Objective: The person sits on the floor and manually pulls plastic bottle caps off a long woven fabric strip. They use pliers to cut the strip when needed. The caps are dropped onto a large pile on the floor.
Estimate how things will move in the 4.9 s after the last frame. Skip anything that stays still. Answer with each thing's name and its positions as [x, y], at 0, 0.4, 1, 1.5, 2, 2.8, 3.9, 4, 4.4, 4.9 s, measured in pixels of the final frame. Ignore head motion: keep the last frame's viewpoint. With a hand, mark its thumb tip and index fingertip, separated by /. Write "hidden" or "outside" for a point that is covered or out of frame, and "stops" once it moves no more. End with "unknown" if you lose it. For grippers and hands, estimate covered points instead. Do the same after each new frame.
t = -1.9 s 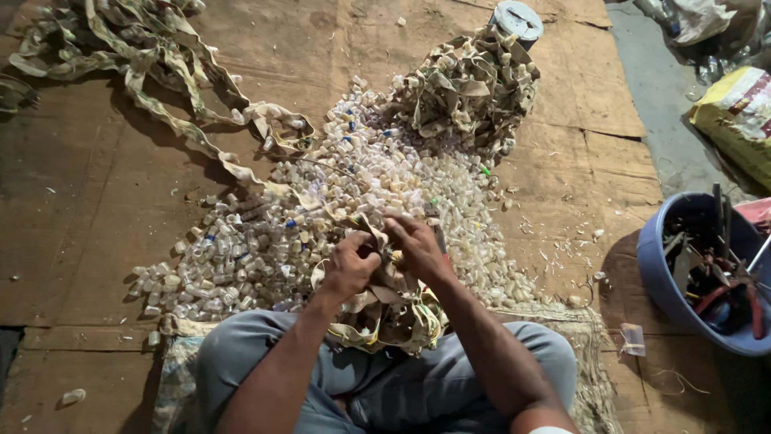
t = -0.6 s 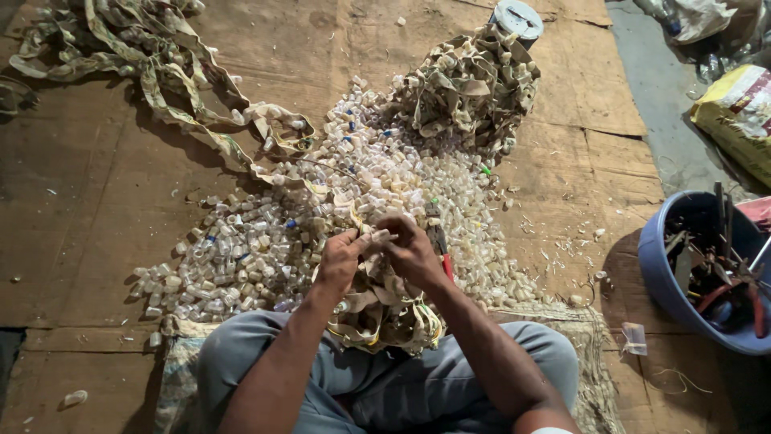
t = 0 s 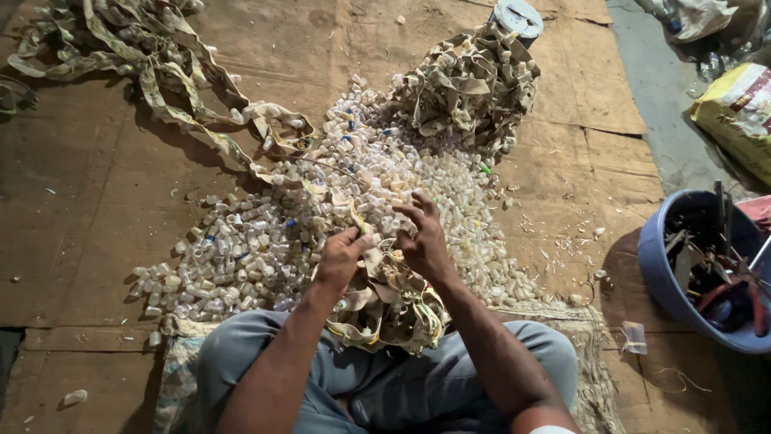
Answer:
long beige woven fabric strip: [367, 239] [375, 229] [367, 232] [366, 231] [366, 233] [376, 231] [355, 232] [355, 233] [382, 230] [367, 228]
left hand: [368, 239]/[375, 240] [371, 235]/[356, 260] [365, 234]/[380, 239] [367, 231]/[382, 237] [367, 232]/[374, 248] [382, 259]/[376, 252] [352, 224]/[356, 232] [354, 227]/[359, 234] [385, 255]/[395, 255] [366, 231]/[367, 233]
right hand: [396, 226]/[395, 208] [386, 231]/[386, 227] [381, 232]/[380, 235] [383, 234]/[383, 246] [386, 245]/[379, 229] [392, 214]/[381, 216] [383, 236]/[378, 234] [394, 233]/[390, 223] [399, 226]/[394, 219] [370, 248]/[374, 237]

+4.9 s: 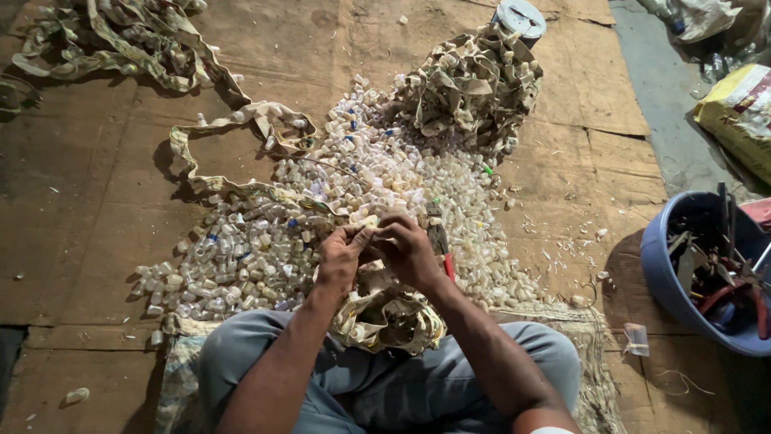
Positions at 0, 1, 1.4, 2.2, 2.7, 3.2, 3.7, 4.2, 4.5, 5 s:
long beige woven fabric strip: [367, 227] [377, 231] [386, 230] [364, 226] [364, 233] [328, 231] [324, 227] [316, 224] [299, 225] [280, 227]
left hand: [367, 230]/[368, 232] [380, 241]/[382, 238] [373, 237]/[377, 235] [369, 231]/[371, 234] [367, 229]/[371, 232] [318, 228]/[337, 216] [314, 226]/[330, 224] [312, 221]/[323, 222] [287, 225]/[305, 225] [263, 223]/[286, 226]
right hand: [370, 247]/[375, 236] [399, 224]/[401, 247] [402, 219]/[394, 217] [382, 237]/[381, 235] [383, 243]/[378, 239] [409, 222]/[410, 201] [358, 225]/[358, 186] [337, 225]/[336, 203] [289, 221]/[290, 190] [369, 197]/[394, 164]

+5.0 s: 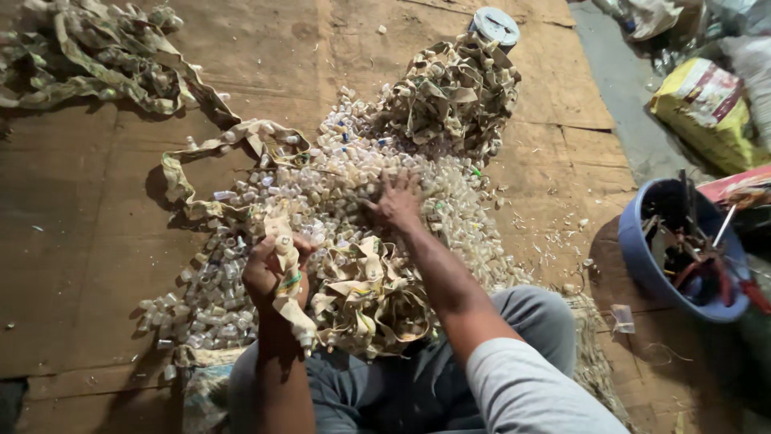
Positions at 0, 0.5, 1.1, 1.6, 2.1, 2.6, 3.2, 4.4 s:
long beige woven fabric strip: [283, 241] [303, 237] [299, 254] [363, 243] [361, 243] [356, 243] [349, 237] [366, 237]
red-handled pliers: [439, 243] [439, 243] [454, 280] [473, 253] stops
left hand: [265, 240]/[289, 240] [290, 235]/[306, 235] [293, 238]/[305, 239] [379, 260]/[375, 255] [351, 238]/[355, 239] [353, 238]/[346, 235] [349, 236]/[348, 239] [361, 234]/[362, 242]
right hand: [361, 202]/[382, 167] [317, 193]/[323, 147] [401, 244]/[406, 202] [392, 226]/[384, 215] [379, 262]/[369, 255] [374, 235]/[371, 246] [368, 246]/[370, 229] [375, 235]/[374, 231]

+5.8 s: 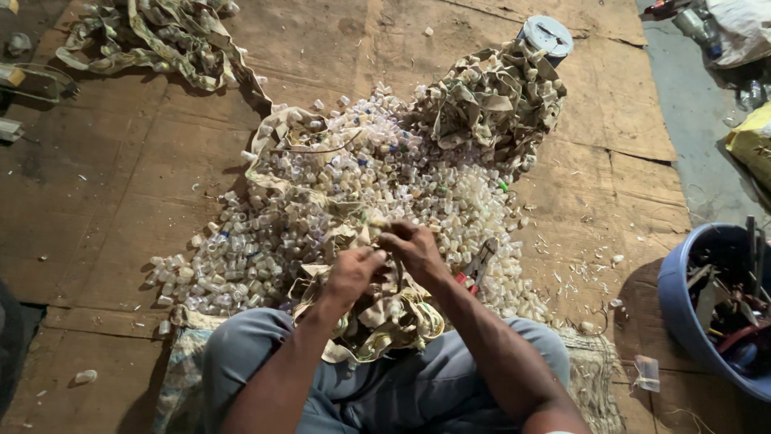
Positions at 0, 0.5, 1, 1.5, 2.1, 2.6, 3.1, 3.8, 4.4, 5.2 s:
long beige woven fabric strip: [372, 235] [360, 235] [361, 235] [360, 235] [373, 235] [355, 230] [354, 231] [365, 234] [368, 236] [361, 229]
left hand: [380, 254]/[384, 264] [354, 234]/[360, 234] [356, 241]/[363, 240] [359, 238]/[362, 234] [379, 259]/[382, 258] [360, 235]/[362, 237] [361, 238]/[359, 238] [371, 249]/[372, 252] [360, 240]/[363, 241] [360, 234]/[364, 236]
right hand: [387, 237]/[383, 234] [380, 238]/[376, 237] [370, 246]/[369, 247] [374, 250]/[374, 234] [392, 215]/[384, 221] [371, 242]/[363, 234] [375, 240]/[373, 236] [389, 226]/[387, 214] [381, 231]/[387, 242] [366, 256]/[366, 244]

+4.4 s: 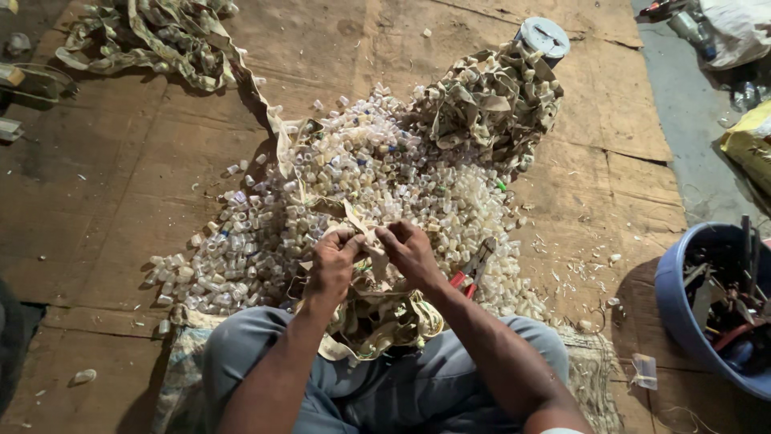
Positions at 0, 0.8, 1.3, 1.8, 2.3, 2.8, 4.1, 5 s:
left hand: [359, 239]/[362, 240] [360, 234]/[363, 236] [363, 236]/[362, 241] [379, 253]/[383, 248] [358, 231]/[357, 233] [362, 236]/[360, 241] [371, 240]/[371, 245] [363, 234]/[364, 240]
right hand: [380, 231]/[387, 241] [365, 255]/[366, 244] [381, 246]/[380, 247] [387, 219]/[391, 241] [367, 250]/[373, 258] [374, 244]/[376, 238] [380, 242]/[382, 245] [383, 245]/[378, 245]

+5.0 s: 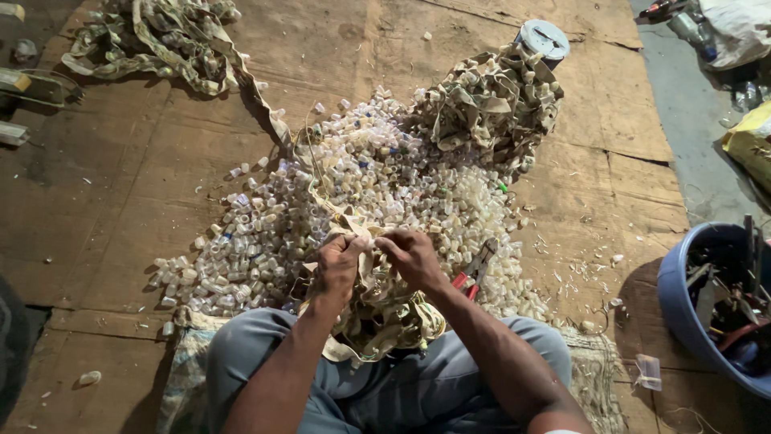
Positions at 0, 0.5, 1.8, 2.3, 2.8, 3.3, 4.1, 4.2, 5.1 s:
long beige woven fabric strip: [365, 237] [379, 243] [373, 250] [380, 238] [383, 230] [368, 238] [369, 248] [375, 248] [366, 239]
left hand: [364, 236]/[365, 242] [380, 268]/[379, 271] [369, 243]/[367, 247] [380, 276]/[380, 271] [372, 241]/[372, 246] [365, 237]/[370, 238] [362, 250]/[370, 250] [362, 250]/[372, 258] [366, 235]/[366, 237]
right hand: [384, 247]/[379, 246] [387, 227]/[376, 234] [405, 225]/[402, 208] [393, 230]/[384, 227] [404, 224]/[402, 225] [382, 247]/[381, 244] [406, 223]/[407, 200] [395, 228]/[390, 223] [382, 242]/[380, 238]

